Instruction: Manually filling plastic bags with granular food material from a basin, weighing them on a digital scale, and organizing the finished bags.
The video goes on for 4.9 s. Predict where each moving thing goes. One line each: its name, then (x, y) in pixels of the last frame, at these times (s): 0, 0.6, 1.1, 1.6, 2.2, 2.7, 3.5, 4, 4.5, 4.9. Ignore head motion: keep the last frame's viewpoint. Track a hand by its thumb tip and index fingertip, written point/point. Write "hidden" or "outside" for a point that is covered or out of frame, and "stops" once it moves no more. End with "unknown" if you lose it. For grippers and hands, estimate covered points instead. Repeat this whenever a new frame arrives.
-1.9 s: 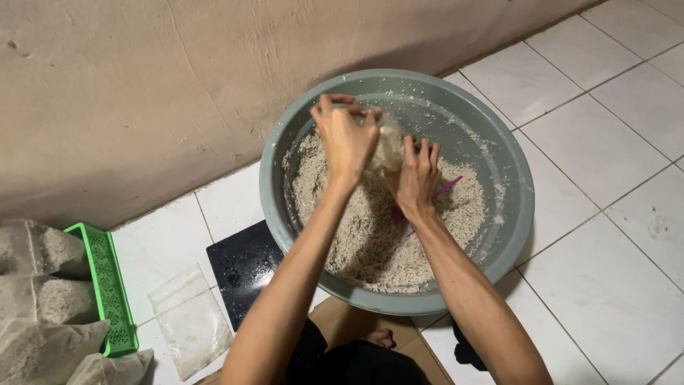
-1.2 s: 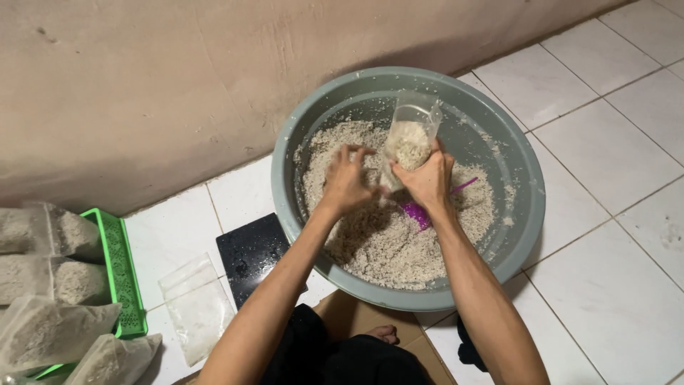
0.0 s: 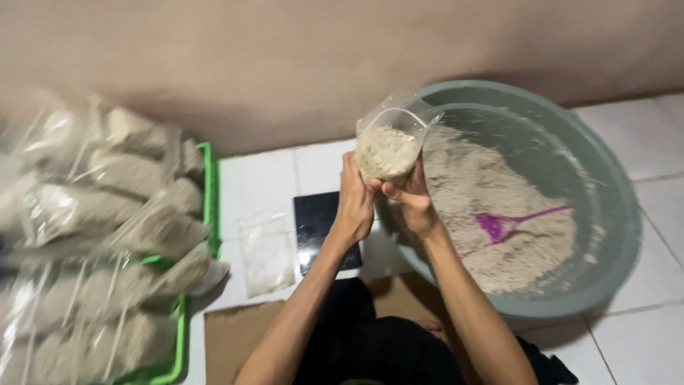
clear zip bag filled with grains: (389, 147) (313, 212) (311, 222) (310, 219) (310, 219) (307, 224) (355, 189) (320, 213) (315, 219) (314, 225)
left hand: (375, 174)/(376, 147) (288, 225)/(309, 212) (286, 233)/(297, 212) (273, 239)/(285, 218) (285, 238)/(290, 218) (275, 241)/(287, 237) (277, 240)/(279, 228) (281, 239)/(284, 226) (293, 238)/(291, 222) (285, 238)/(286, 224)
right hand: (376, 184)/(402, 133) (310, 239)/(322, 205) (313, 254)/(324, 212) (346, 239)/(341, 215) (334, 243)/(332, 217) (309, 249)/(313, 216) (342, 207)/(358, 199) (308, 236)/(322, 219) (304, 244)/(320, 213) (347, 241)/(342, 212)

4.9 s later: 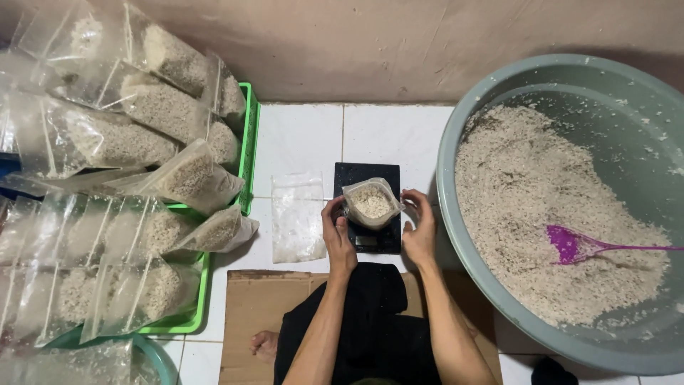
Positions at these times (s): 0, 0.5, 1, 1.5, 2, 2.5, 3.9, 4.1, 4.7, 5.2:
clear zip bag filled with grains: (371, 204) (371, 204) (365, 202) (431, 173) (439, 179) (442, 182) (370, 200) (368, 197) (368, 197) (375, 195)
left hand: (341, 216)/(341, 198) (339, 214)/(341, 198) (336, 217)/(331, 200) (334, 217)/(325, 202) (336, 216)/(330, 203) (334, 216)/(331, 204) (352, 210)/(345, 195) (347, 209)/(342, 195) (347, 209)/(342, 193) (357, 213)/(359, 189)
right hand: (402, 225)/(404, 193) (399, 228)/(397, 196) (355, 228)/(369, 196) (401, 199)/(414, 190) (410, 202)/(424, 195) (413, 203)/(422, 196) (362, 232)/(384, 192) (391, 227)/(399, 194) (392, 227)/(393, 202) (354, 231)/(383, 198)

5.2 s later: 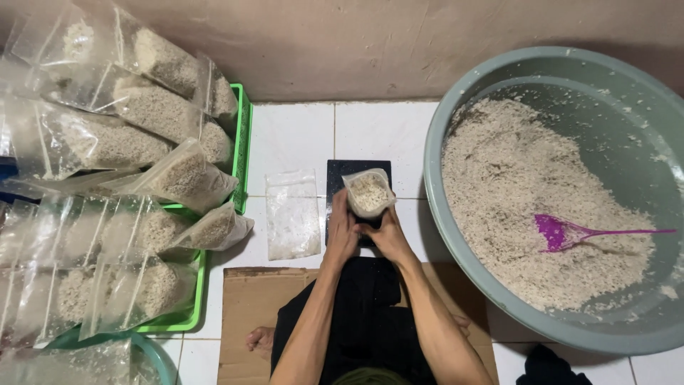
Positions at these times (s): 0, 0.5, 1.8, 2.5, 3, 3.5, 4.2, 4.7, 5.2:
clear zip bag filled with grains: (369, 192) (371, 206) (369, 219) (370, 221) (370, 220) (371, 222) (374, 221) (363, 219) (360, 213)
left hand: (352, 210)/(353, 186) (349, 236)/(354, 201) (333, 210)/(347, 203) (349, 213)/(353, 204) (348, 210)/(356, 196) (360, 208)/(366, 198) (364, 212)/(373, 197) (347, 245)/(327, 184) (345, 242)/(342, 193)
right hand: (350, 229)/(378, 195) (356, 235)/(370, 202) (385, 212)/(387, 212) (391, 203)/(388, 210) (382, 204)/(381, 214) (373, 207)/(376, 213) (388, 206)/(389, 213) (423, 206)/(395, 195) (415, 195)/(394, 196)

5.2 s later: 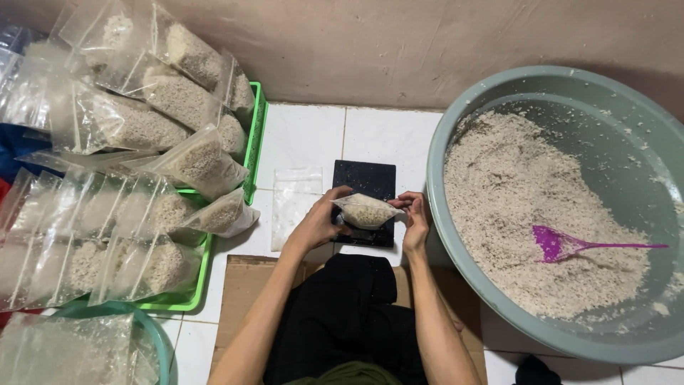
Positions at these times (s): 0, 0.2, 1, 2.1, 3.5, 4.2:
clear zip bag filled with grains: (367, 211) (365, 211) (236, 142) (64, 107) (40, 198) (40, 198)
left hand: (350, 238)/(351, 189) (355, 238)/(355, 192) (263, 191)/(230, 154) (104, 129)/(55, 121) outside outside
right hand: (421, 197)/(401, 198) (417, 196)/(400, 198) (397, 194)/(385, 196) (378, 195)/(370, 199) (353, 211)/(349, 209) (358, 210)/(353, 210)

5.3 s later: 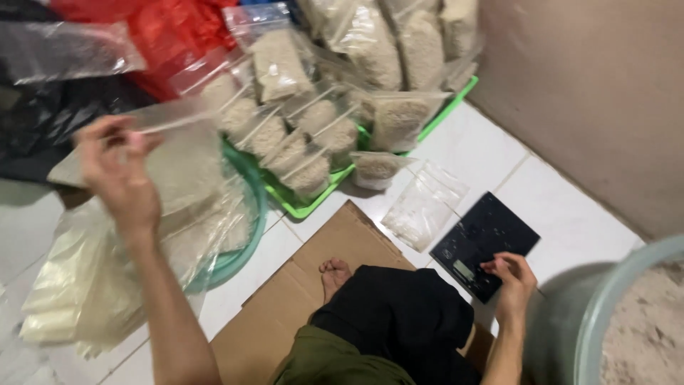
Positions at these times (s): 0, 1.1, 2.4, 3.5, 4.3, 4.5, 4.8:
clear plastic zip bag: (176, 160) (586, 271) (573, 226) outside outside outside outside
left hand: (135, 136)/(124, 122) (623, 326)/(598, 211) (592, 257)/(586, 189) outside outside outside outside
right hand: (497, 263)/(496, 256) (516, 266)/(532, 258) (516, 277)/(526, 300) outside outside outside outside

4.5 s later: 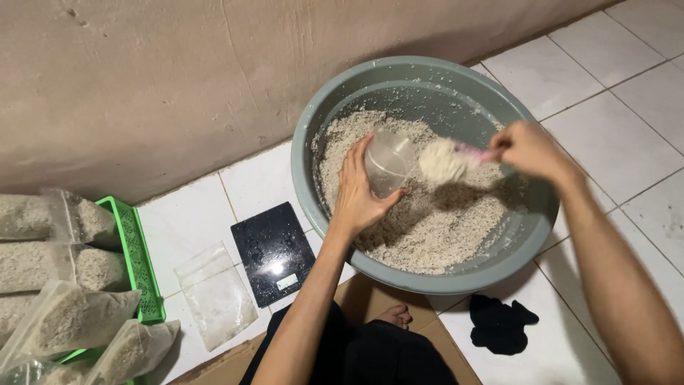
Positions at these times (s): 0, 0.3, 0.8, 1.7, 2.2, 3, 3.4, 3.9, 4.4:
purple plastic scoop: (450, 159) (438, 123) (421, 130) (427, 197) (443, 116) (443, 148) (427, 189) (446, 127) (400, 138)
left hand: (407, 192)/(368, 134) (402, 197)/(374, 136) (399, 194)/(372, 135) (398, 181)/(363, 134) (410, 185)/(368, 135) (397, 187)/(367, 140) (405, 185)/(366, 139) (413, 191)/(362, 139) (406, 190)/(368, 137)
right hand: (489, 160)/(490, 158) (480, 113)/(484, 117) (459, 131)/(470, 127) (448, 194)/(448, 196) (484, 109)/(489, 105) (468, 153)/(475, 143) (438, 190)/(445, 192) (484, 121)/(490, 123) (429, 134)/(439, 135)

